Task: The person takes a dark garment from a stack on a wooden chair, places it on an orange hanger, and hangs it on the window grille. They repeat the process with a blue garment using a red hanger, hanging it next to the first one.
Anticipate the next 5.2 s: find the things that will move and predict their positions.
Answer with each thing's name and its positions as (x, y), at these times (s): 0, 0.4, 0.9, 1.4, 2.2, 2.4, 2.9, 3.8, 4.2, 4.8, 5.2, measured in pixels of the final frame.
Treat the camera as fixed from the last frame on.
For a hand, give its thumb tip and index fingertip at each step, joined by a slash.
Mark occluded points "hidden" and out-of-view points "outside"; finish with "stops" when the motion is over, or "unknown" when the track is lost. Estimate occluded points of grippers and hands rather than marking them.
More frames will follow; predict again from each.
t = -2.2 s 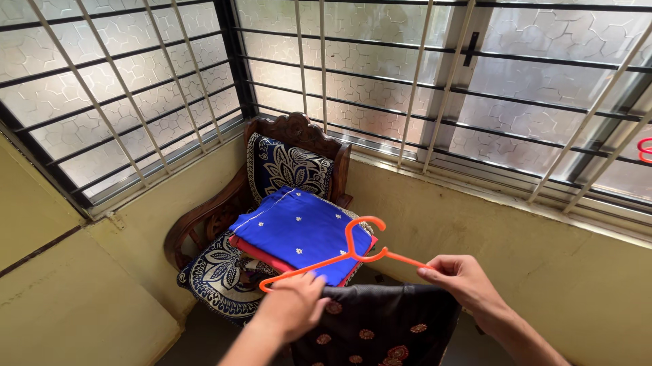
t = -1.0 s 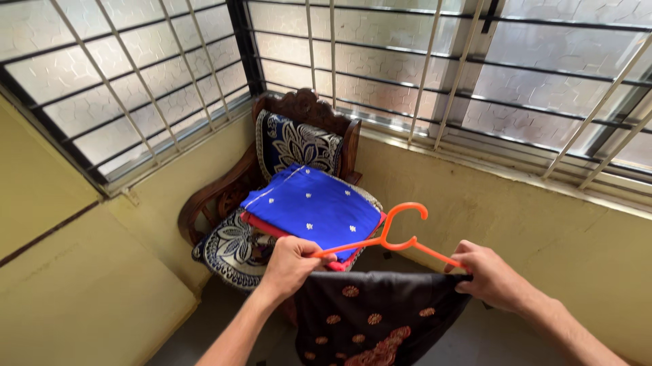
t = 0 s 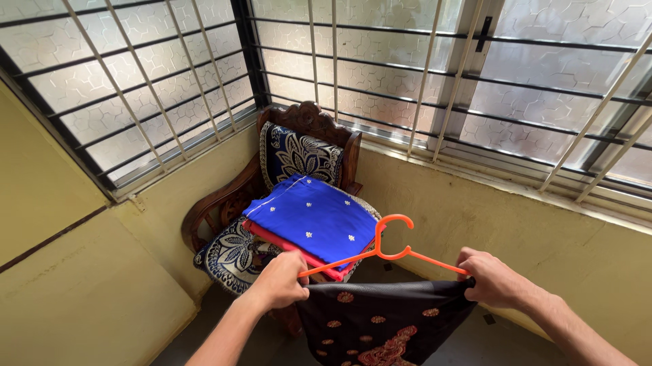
orange plastic hanger: (380, 254) (375, 262) (385, 268) (400, 279) (396, 282) (410, 292) (412, 289) (429, 259) (420, 251) (423, 210) (447, 183)
dark patterned garment: (381, 323) (380, 323) (392, 331) (380, 330) (389, 318) (386, 317) (419, 291) (414, 300) (394, 280) (415, 228) (420, 210)
left hand: (304, 290)/(301, 284) (294, 295)/(298, 287) (314, 291)/(322, 290) (321, 293)/(327, 300) (385, 255)/(377, 256) (404, 251)/(406, 255) (428, 257)/(427, 253) (420, 235)/(414, 238) (406, 201)/(401, 224) (404, 162)/(401, 201) (436, 145)/(424, 181)
right hand: (471, 290)/(461, 281) (471, 287)/(464, 280) (479, 305)/(470, 294) (421, 287)/(431, 293) (409, 285)/(418, 296) (423, 304)/(426, 317) (409, 324)/(403, 316) (435, 263)/(431, 272) (429, 254)/(425, 253) (432, 212)/(424, 209) (452, 189)/(451, 200)

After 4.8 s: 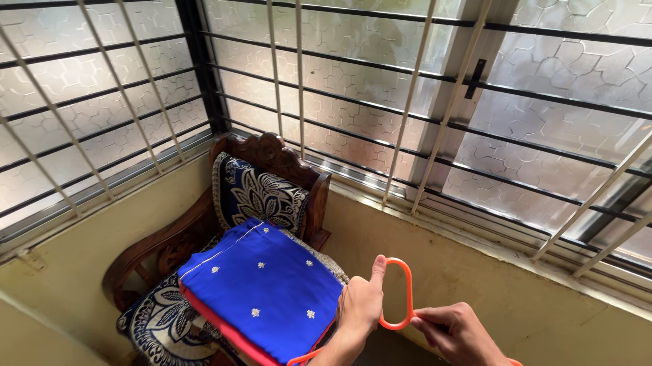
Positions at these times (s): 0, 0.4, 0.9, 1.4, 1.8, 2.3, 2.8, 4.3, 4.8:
orange plastic hanger: (404, 324) (434, 285) (465, 255) (468, 241) (475, 213) (508, 179) (500, 204) (498, 183) (507, 176)
dark patterned garment: (392, 354) (397, 326) (472, 316) (485, 323) (495, 292) (514, 254) (510, 276) (485, 240) (486, 241)
left hand: (380, 254)/(375, 309) (423, 237)/(406, 279) (453, 215)/(445, 257) (454, 231)/(435, 231) (419, 254)/(395, 224) (422, 247)/(399, 222) (424, 248)/(401, 224) (413, 256)/(394, 237) (417, 262)/(398, 245)
right hand: (416, 323)/(406, 315) (443, 288)/(441, 300) (482, 255)/(481, 261) (498, 245)/(488, 222) (501, 218)/(496, 188) (530, 184)/(529, 148) (518, 205)/(511, 176) (520, 183)/(517, 163) (527, 177)/(524, 158)

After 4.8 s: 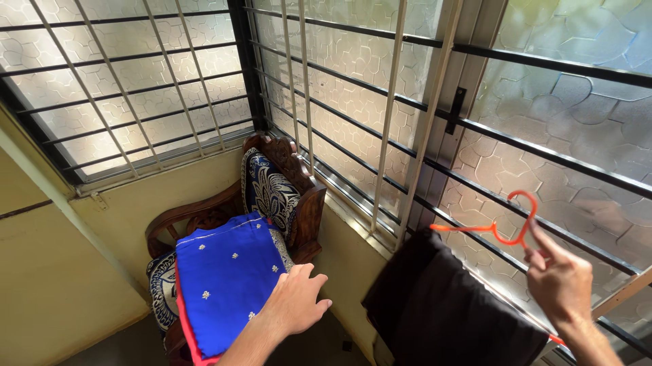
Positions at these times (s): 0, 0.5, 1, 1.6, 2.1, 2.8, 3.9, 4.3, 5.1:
orange plastic hanger: (519, 242) (512, 245) (510, 246) (509, 249) (498, 248) (496, 247) (520, 264) stops
dark patterned garment: (448, 313) (446, 318) (441, 318) (457, 318) (440, 316) (448, 311) (455, 331) (447, 328) (461, 330)
left hand: (327, 303)/(321, 278) (321, 315)/(315, 292) (325, 328)/(319, 308) (437, 337)/(439, 328) (508, 332)/(516, 334) (500, 342)/(507, 319) (417, 254)/(414, 228) (422, 233)/(416, 224) (417, 244)/(418, 240)
right hand: (529, 250)/(533, 225) (514, 280)/(503, 263) (513, 330)/(523, 336) (539, 330)/(547, 308) (566, 348)/(560, 335) (554, 346)/(546, 332) (535, 348)/(543, 347) (541, 349)/(550, 350) (562, 362)/(570, 362)

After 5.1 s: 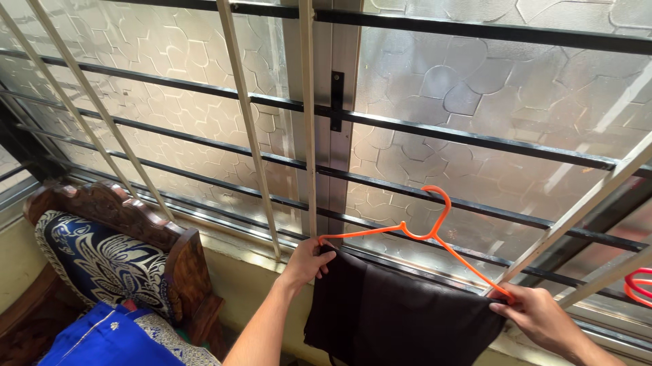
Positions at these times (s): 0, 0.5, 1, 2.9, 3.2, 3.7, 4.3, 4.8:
orange plastic hanger: (431, 235) (425, 233) (425, 232) (419, 228) (409, 227) (412, 246) (409, 228) (409, 229)
dark patterned garment: (402, 313) (393, 300) (389, 300) (365, 290) (380, 298) (376, 297) (385, 296) (395, 304)
left hand: (333, 255)/(332, 249) (321, 246)/(319, 239) (317, 242)/(317, 239) (319, 226)/(320, 241) (320, 228)/(322, 244) (319, 240)/(324, 251) (314, 234)/(310, 235) (346, 273)/(356, 261)
right hand: (493, 305)/(496, 299) (488, 298)/(493, 286) (489, 291)/(491, 294) (483, 311)/(484, 309) (488, 315)/(489, 313) (480, 315)/(480, 311) (476, 298)/(478, 290) (469, 306)/(470, 288)

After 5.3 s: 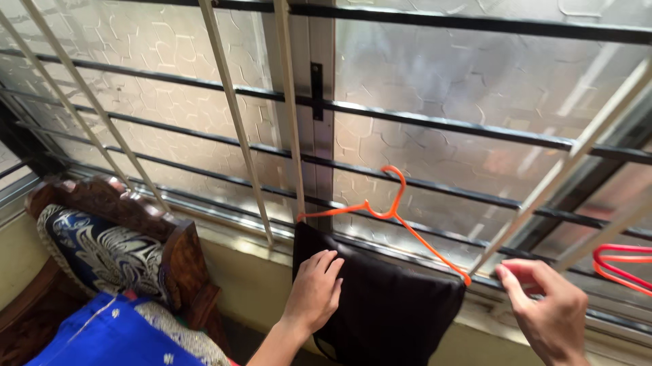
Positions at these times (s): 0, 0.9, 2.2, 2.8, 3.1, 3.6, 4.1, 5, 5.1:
red plastic hanger: (621, 264) (621, 264) outside outside outside outside outside outside outside
left hand: (341, 281)/(344, 260) outside outside outside outside outside outside outside outside
right hand: (500, 274)/(504, 266) outside outside outside outside outside outside outside outside

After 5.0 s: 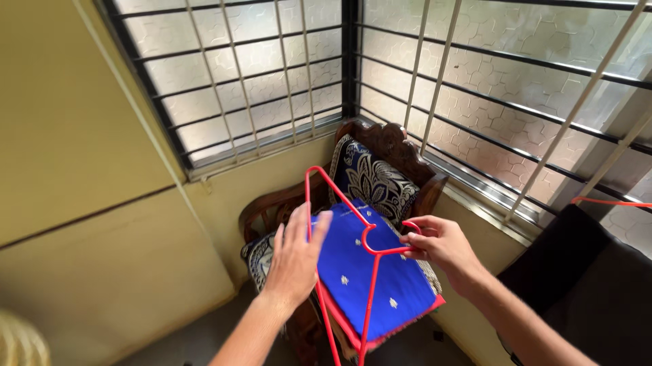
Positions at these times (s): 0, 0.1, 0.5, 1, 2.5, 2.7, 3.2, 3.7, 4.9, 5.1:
red plastic hanger: (369, 252) (363, 238) (355, 225) (364, 251) (351, 242) (346, 236) (342, 233) (338, 213) (417, 305) (432, 320)
left hand: (315, 250)/(323, 214) (305, 235)/(299, 212) (320, 257)/(307, 226) (314, 258)/(318, 245) (350, 285)/(351, 281) (348, 282)/(350, 279) (343, 277)/(346, 267) (336, 274)/(338, 263) (342, 267)/(339, 248) (342, 268)/(339, 248)
right hand: (410, 233)/(404, 223) (404, 229)/(401, 219) (381, 232)/(391, 227) (369, 258)/(389, 246) (352, 248)/(367, 242) (348, 239)/(363, 234) (342, 238)/(357, 232) (339, 220)/(353, 213) (425, 318)/(434, 297) (441, 331)/(452, 314)

